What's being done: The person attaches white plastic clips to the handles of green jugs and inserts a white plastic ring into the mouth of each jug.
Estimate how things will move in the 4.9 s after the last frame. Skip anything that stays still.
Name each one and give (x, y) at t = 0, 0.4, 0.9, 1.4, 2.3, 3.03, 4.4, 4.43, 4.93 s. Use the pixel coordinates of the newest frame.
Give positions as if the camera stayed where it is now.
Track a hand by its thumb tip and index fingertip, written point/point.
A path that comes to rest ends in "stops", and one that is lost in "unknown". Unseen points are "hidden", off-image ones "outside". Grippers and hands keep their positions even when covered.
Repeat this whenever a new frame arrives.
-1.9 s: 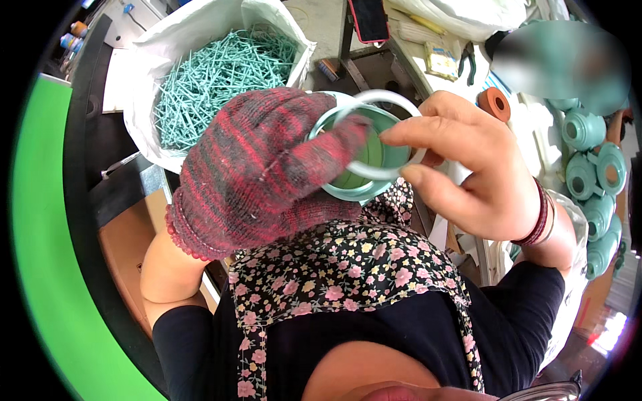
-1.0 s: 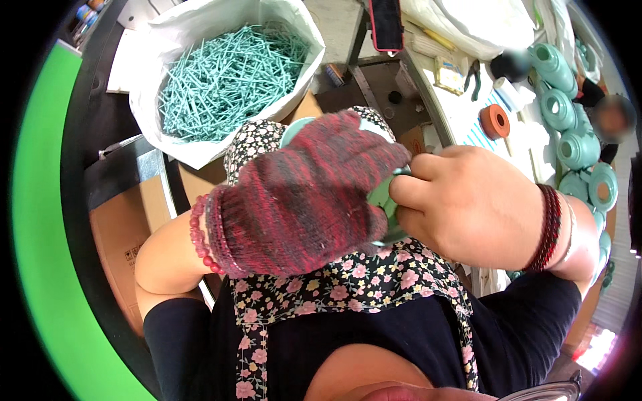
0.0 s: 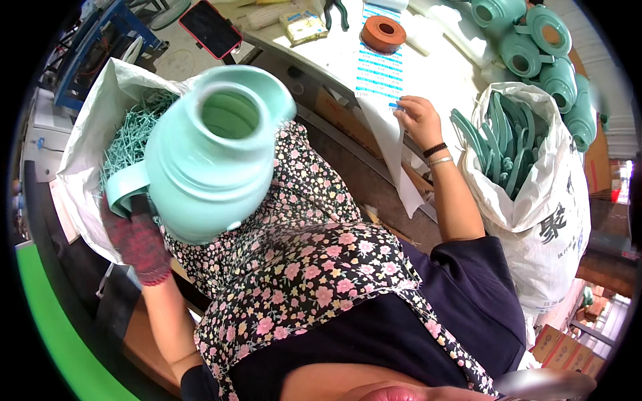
mint green plastic jug: (213, 158) (208, 124) (168, 152) (143, 172) (154, 157) (199, 212) (137, 244) (134, 243) (222, 135)
white plastic ring: (230, 113) hidden hidden hidden hidden (188, 213) (197, 160) (192, 161) hidden
blue and white barcode sticker: (395, 105) (330, 68) (219, 117) hidden hidden hidden hidden hidden hidden
curved green carry handle: hidden hidden hidden hidden (488, 72) (167, 72) (85, 91) (80, 102) (166, 228)
left hand: (133, 193)/(116, 182) (287, 179)/(297, 168) (283, 197)/(286, 183) (282, 219)/(288, 210) (157, 246)/(146, 210) (105, 182)/(131, 150) (98, 174)/(103, 148) (99, 174)/(105, 151) (147, 232)/(164, 207)
right hand: (396, 115)/(398, 107) (337, 70)/(344, 14) (230, 117)/(217, 68) (189, 135)/(218, 5) (498, 91)/(502, 82) (206, 99)/(214, 108) (229, 67)/(232, 12) (213, 123)/(210, 31) (271, 101)/(263, 11)

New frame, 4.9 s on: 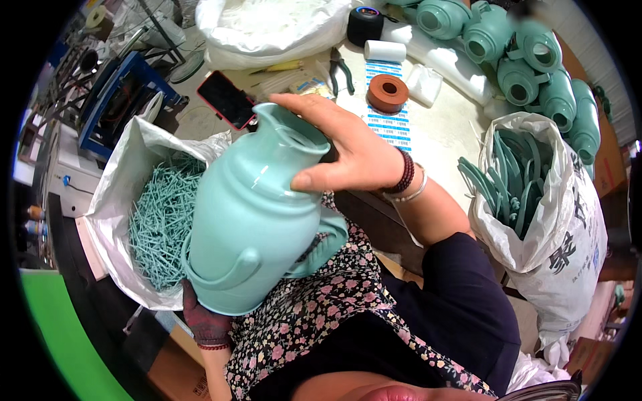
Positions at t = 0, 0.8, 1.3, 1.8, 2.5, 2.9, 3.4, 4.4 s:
mint green plastic jug: (256, 213) outside outside stops
left hand: (183, 280)/(198, 259) (204, 266)/(195, 255) (217, 274)/(198, 266) (200, 280)/(191, 276) unknown
right hand: (296, 190)/(282, 99) outside/(460, 6) (293, 166)/(294, 165) (269, 208)/(271, 201) (263, 211)/(264, 204) stops

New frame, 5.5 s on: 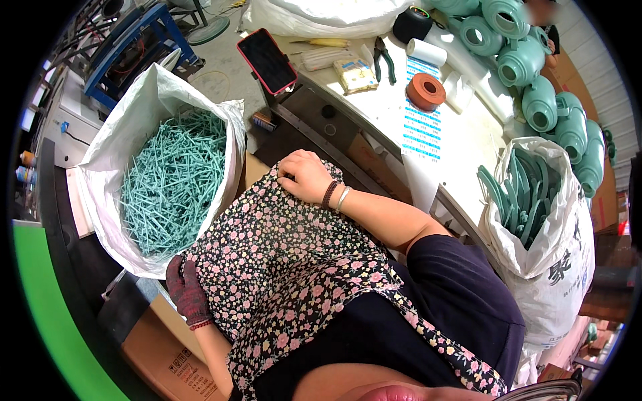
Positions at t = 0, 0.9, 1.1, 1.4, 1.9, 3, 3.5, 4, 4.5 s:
brown tape roll: (425, 91) (425, 91) (425, 91) (425, 100) (428, 84) (425, 78) stops
strip of blue and white labels: (422, 132) (411, 140) (415, 145) (415, 145) (419, 143) (422, 124) stops
mint green plastic jug: hidden hidden hidden hidden (138, 362) (174, 371) (169, 350) (229, 204) (240, 193)
left hand: (188, 265)/(178, 258) (190, 263)/(181, 257) (190, 262)/(180, 256) (190, 262)/(181, 256) (192, 258)/(182, 251) (197, 337)/(193, 332) (173, 357)/(171, 349) (219, 289)/(193, 237) (218, 259)/(201, 234)
right hand: (283, 181)/(283, 176) (406, 137)/(415, 129) (419, 127)/(425, 127) (423, 121)/(428, 125) (422, 112)/(437, 102) (354, 128)/(356, 128) (285, 190)/(279, 177) (259, 206)/(253, 195) (407, 154)/(412, 142)

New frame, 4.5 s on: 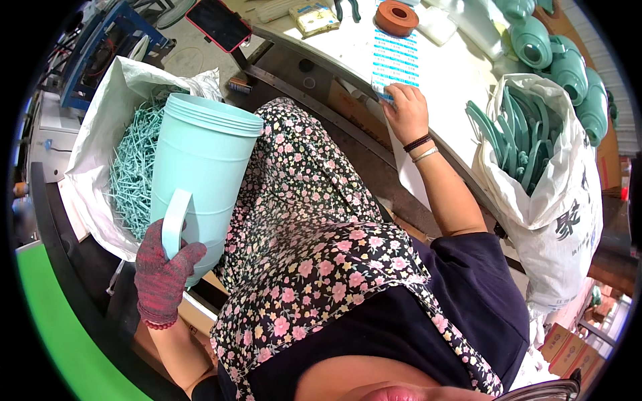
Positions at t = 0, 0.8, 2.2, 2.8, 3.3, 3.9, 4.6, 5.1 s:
mint green plastic jug: (201, 180) (163, 209) (128, 292) (82, 312) (154, 307) (157, 302) (165, 275) (37, 251)
blue and white barcode sticker: (385, 98) (224, 159) (218, 192) hidden hidden hidden hidden hidden
thin green plastic stick: hidden hidden hidden hidden (133, 248) (203, 245) (286, 193) hidden
left hand: (195, 249)/(176, 227) (232, 236)/(223, 216) (230, 275)/(205, 237) (116, 350)/(113, 327) (127, 337)/(120, 309) (154, 298)/(143, 275) (220, 291)/(191, 268) (67, 331)/(54, 331)
right hand: (384, 103)/(388, 89) (233, 149)/(238, 149) (225, 125)/(225, 97) (202, 227)/(160, 203) (201, 285)/(148, 258) (224, 282)/(215, 252) (242, 196)/(243, 181) outside

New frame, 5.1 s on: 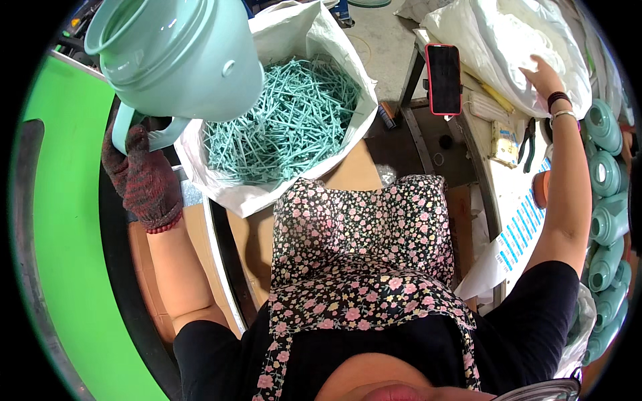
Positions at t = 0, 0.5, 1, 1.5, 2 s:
mint green plastic jug: (181, 55) (185, 108) (353, 225) (395, 225) (378, 229)
white plastic ring: hidden hidden (378, 171) (408, 222) (416, 237)
left hand: (136, 133)/(121, 115) (135, 197)/(123, 172) (348, 277)/(353, 205) (377, 265)/(374, 220) (388, 274)/(415, 231)
right hand: (522, 66)/(529, 52) (531, 67)/(533, 67) (388, 191)/(382, 182) (439, 250)/(437, 235) (427, 278)/(422, 267)

